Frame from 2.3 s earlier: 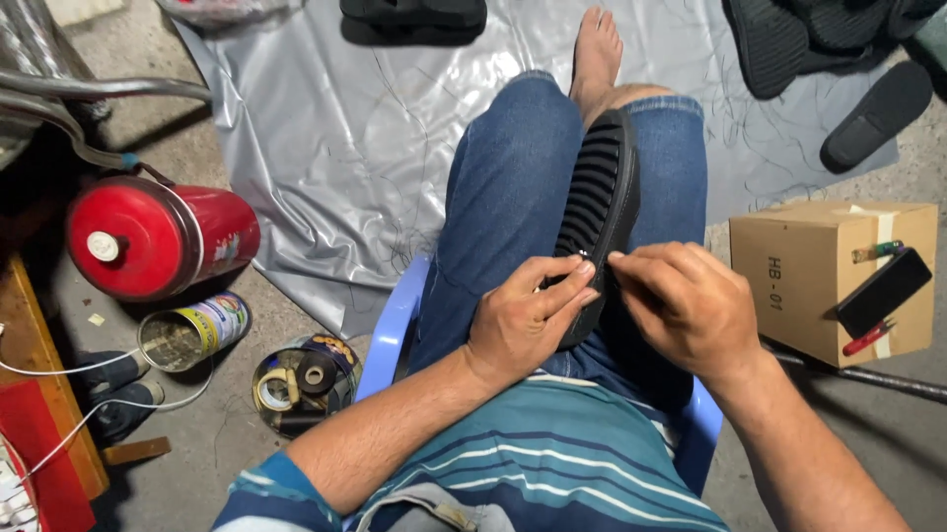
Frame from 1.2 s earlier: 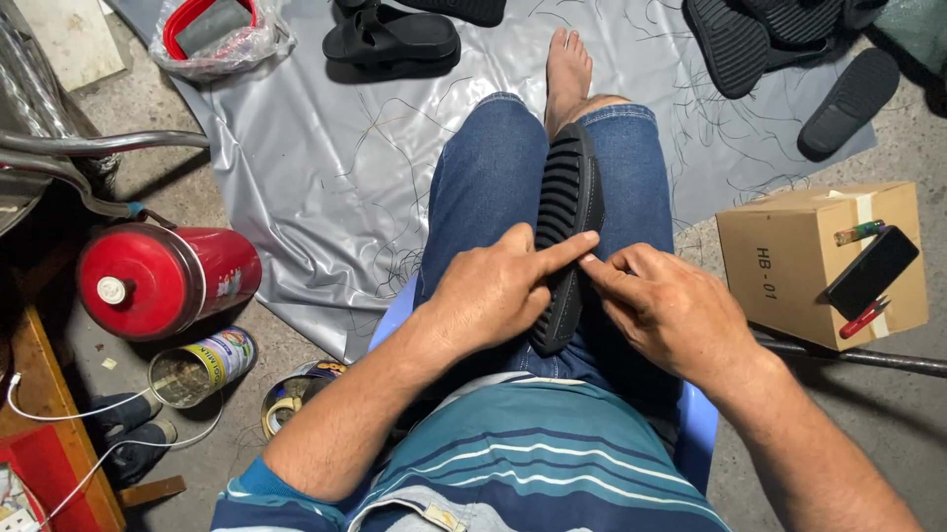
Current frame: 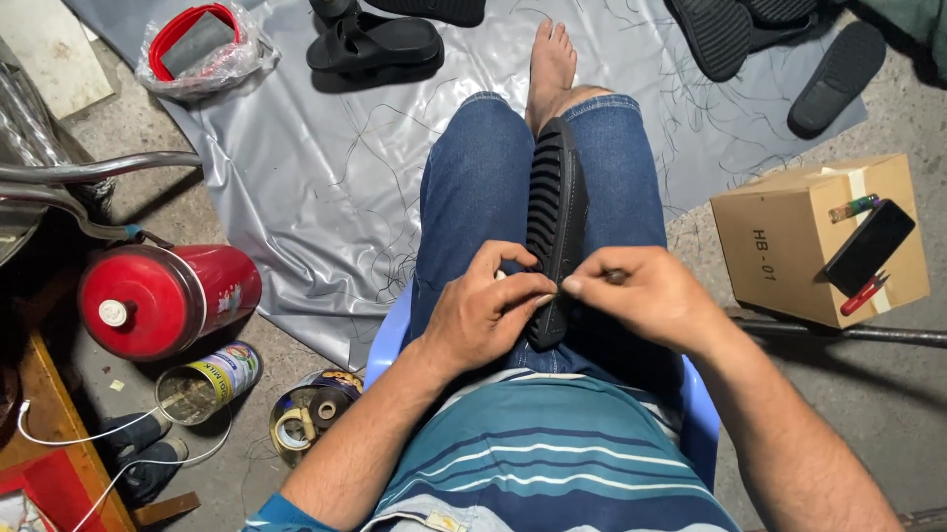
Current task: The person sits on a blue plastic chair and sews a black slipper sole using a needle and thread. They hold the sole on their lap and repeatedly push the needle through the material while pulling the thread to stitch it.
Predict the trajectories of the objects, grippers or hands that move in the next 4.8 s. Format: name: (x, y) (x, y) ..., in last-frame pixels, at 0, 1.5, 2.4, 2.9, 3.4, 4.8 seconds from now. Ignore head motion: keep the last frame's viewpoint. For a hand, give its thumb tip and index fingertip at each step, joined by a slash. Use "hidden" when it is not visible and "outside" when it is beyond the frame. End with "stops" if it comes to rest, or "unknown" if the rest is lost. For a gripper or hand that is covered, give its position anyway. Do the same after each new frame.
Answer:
sewing awl needle: (610, 276) (599, 228) (574, 251) (572, 255) (592, 254) (671, 274)
thin black sewing thread: (559, 288) hidden hidden hidden hidden (611, 261)
left hand: (542, 296)/(551, 285) (410, 217)/(425, 222) (554, 279)/(546, 253) (557, 284)/(555, 261) (524, 286)/(530, 270) (592, 263)/(600, 252)
right hand: (583, 283)/(579, 281) (633, 277)/(605, 229) (624, 270)/(575, 244) (610, 267)/(577, 245) (613, 267)/(599, 249) (670, 289)/(651, 221)

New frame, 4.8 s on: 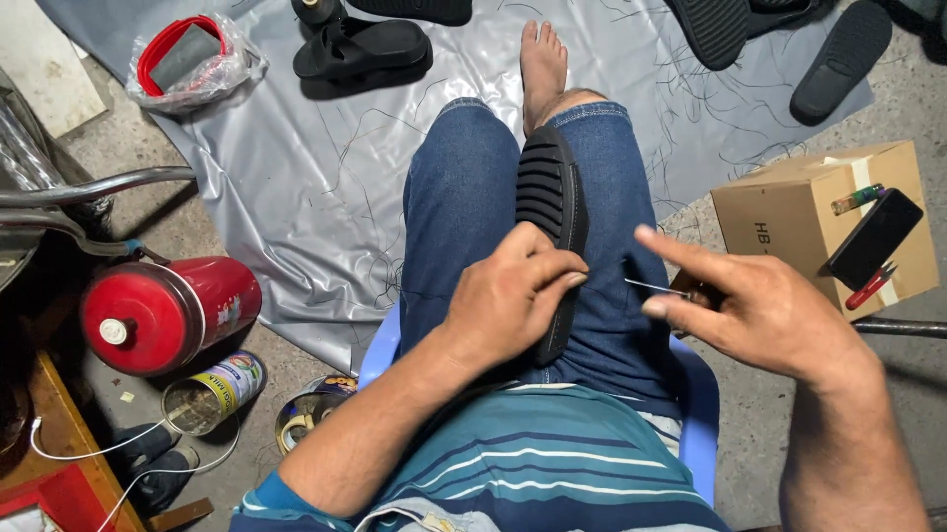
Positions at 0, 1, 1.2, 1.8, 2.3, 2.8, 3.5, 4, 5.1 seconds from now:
black ribbed slipper sole: (550, 236) (544, 247) (543, 243) (544, 250) (543, 250) (543, 242) (531, 243) (533, 239) (548, 246)
sewing awl needle: (657, 288) (595, 273) (599, 267) (596, 270) (565, 258) (564, 260) (552, 264) (566, 266) (589, 279)
thin black sewing thread: (595, 276) (574, 274) (566, 272) (567, 269) hidden hidden hidden hidden (570, 279)
left hand: (575, 279)/(583, 268) (513, 289)/(519, 246) (518, 348)/(536, 352) (502, 282)/(526, 257) (524, 289)/(521, 247) (548, 293)/(545, 267) (519, 302)/(523, 280) (529, 281)/(542, 261) (549, 281)/(557, 266)
right hand: (656, 304)/(634, 234) (595, 290)/(597, 252) (587, 267)/(583, 260) (589, 278)/(582, 259) (617, 282)/(571, 252) (607, 287)/(568, 248) (572, 276)/(569, 260) (587, 289)/(567, 258) (590, 282)/(583, 284)

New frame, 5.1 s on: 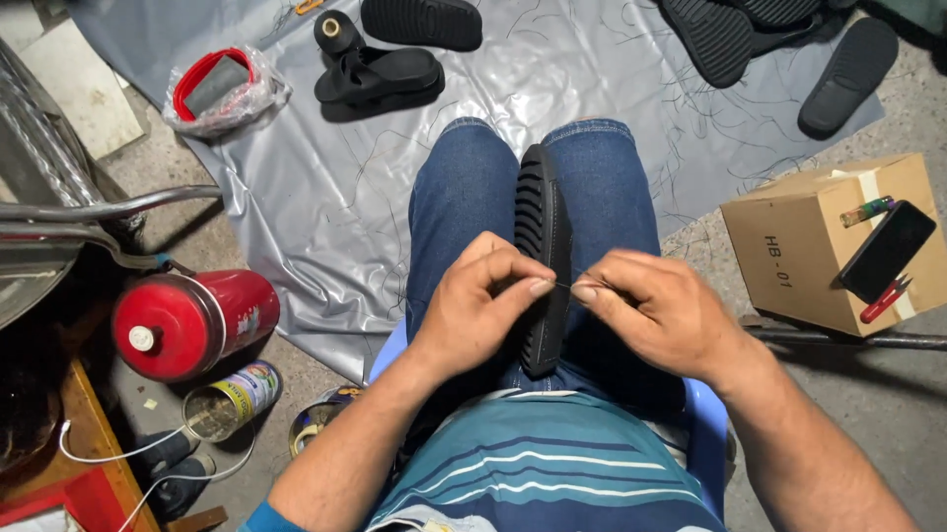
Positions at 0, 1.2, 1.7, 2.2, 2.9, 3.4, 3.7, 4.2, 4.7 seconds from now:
sewing awl needle: (582, 285) (587, 259) (590, 263) (560, 265) (566, 267) (559, 264) (554, 264) (545, 265) (536, 265)
thin black sewing thread: (564, 285) (557, 257) (564, 259) hidden hidden hidden hidden hidden hidden
left hand: (543, 288)/(551, 273) (542, 328)/(533, 262) (431, 248)/(453, 258) (539, 296)/(528, 259) (551, 294)/(548, 274) (549, 296)/(547, 272) (559, 312)/(548, 277) (548, 311)/(535, 281) (530, 308)/(524, 277)
right hand: (583, 288)/(576, 291) (570, 257)/(564, 249) (602, 300)/(579, 254) (613, 282)/(565, 258) (605, 286)/(569, 260) (573, 271)/(564, 262) (594, 280)/(575, 268) (592, 282)/(560, 262) (559, 274)/(552, 255)

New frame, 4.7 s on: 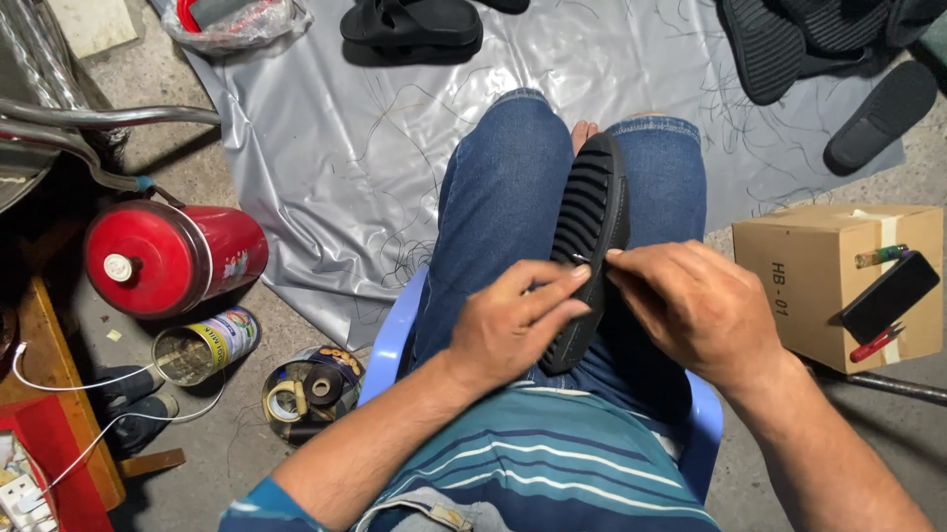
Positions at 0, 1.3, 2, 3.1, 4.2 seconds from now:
black ribbed slipper sole: (587, 245) (598, 260) (600, 250) (591, 254) (586, 276)
sewing awl needle: (595, 262) hidden (625, 289) (801, 135) hidden
thin black sewing thread: hidden (644, 256) (615, 280) (644, 234) hidden
left hand: (576, 305)/(578, 271) (599, 297)/(628, 238) (593, 276)/(606, 265) (589, 293)/(588, 234) outside
right hand: (617, 275)/(615, 255) (720, 318)/(678, 257) (626, 293)/(617, 293) (749, 155)/(734, 174) (716, 167)/(711, 191)

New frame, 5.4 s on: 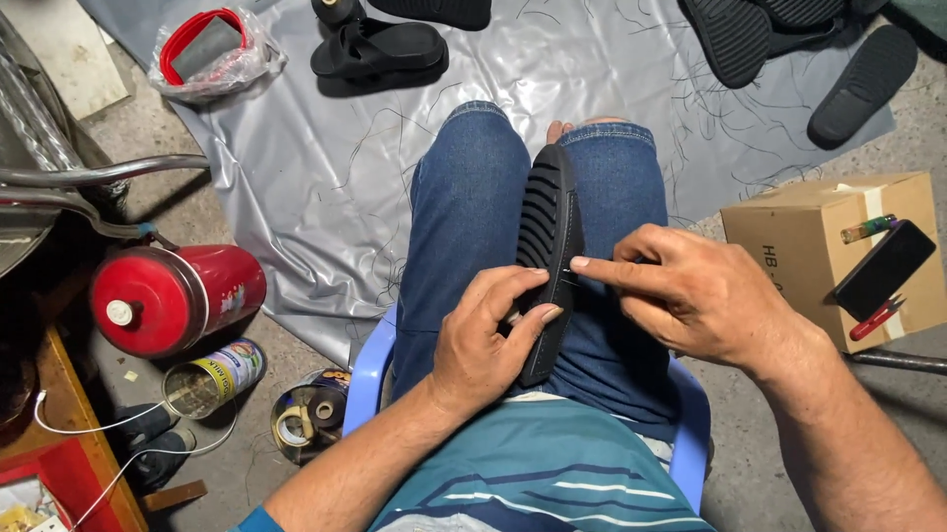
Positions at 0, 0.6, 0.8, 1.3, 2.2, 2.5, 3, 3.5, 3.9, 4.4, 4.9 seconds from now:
sewing awl needle: (573, 275) (567, 275) (562, 272) (548, 265) (594, 274) (610, 277) (630, 293) (675, 227) (717, 165) (724, 203) (569, 262)
left hand: (551, 311)/(543, 278) (545, 311)/(545, 284) (549, 307)/(549, 283) (548, 310)/(544, 284) (516, 300)/(568, 249) (552, 307)/(572, 250) (554, 284)/(561, 273) (516, 304)/(526, 254) (523, 357)/(541, 281) (380, 217)/(408, 251) (549, 305)/(537, 266)
right hand: (627, 287)/(579, 263) (613, 299)/(571, 265) (605, 306)/(572, 264) (581, 285)/(567, 264) (592, 308)/(572, 274) (697, 317)/(637, 260) (583, 297)/(573, 288) (636, 277)/(632, 289) (686, 182)/(668, 203) (715, 238)/(686, 218) (627, 288)/(575, 256)

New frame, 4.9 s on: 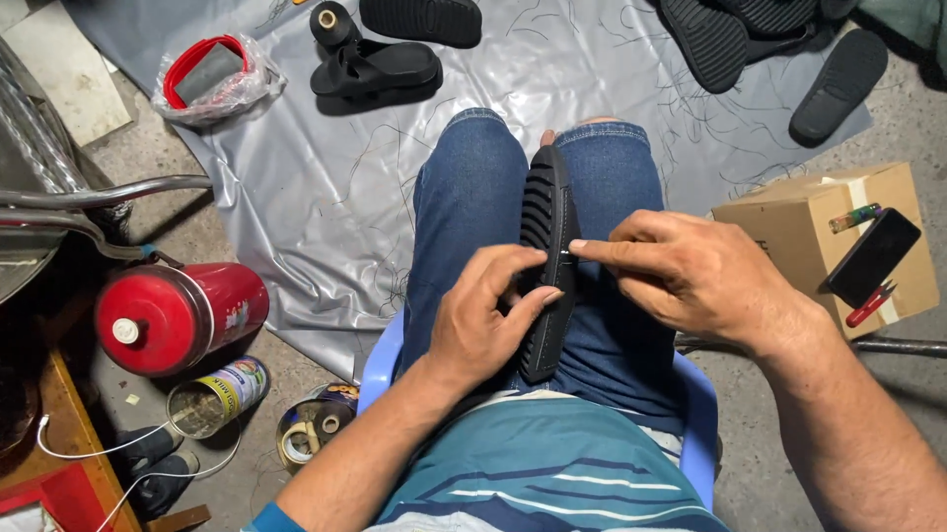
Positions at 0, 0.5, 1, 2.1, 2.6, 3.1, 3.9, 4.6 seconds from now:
sewing awl needle: (570, 253) (570, 254) (565, 259) hidden (637, 259) (602, 271) (671, 165) (693, 205)
thin black sewing thread: hidden hidden hidden hidden (600, 262) (572, 268) (583, 270) (573, 258)
left hand: (553, 294)/(540, 257) (550, 289)/(547, 263) (560, 294)/(555, 270) (517, 288)/(575, 220) (566, 296)/(578, 233) (555, 270)/(564, 262) (508, 370)/(541, 375) (397, 237)/(408, 260)
right hand: (626, 275)/(575, 246) (621, 275)/(572, 247) (599, 268)/(578, 251) (608, 295)/(578, 255) (717, 299)/(650, 249) (594, 288)/(583, 278) (646, 206)/(640, 221) (700, 231)/(662, 207)

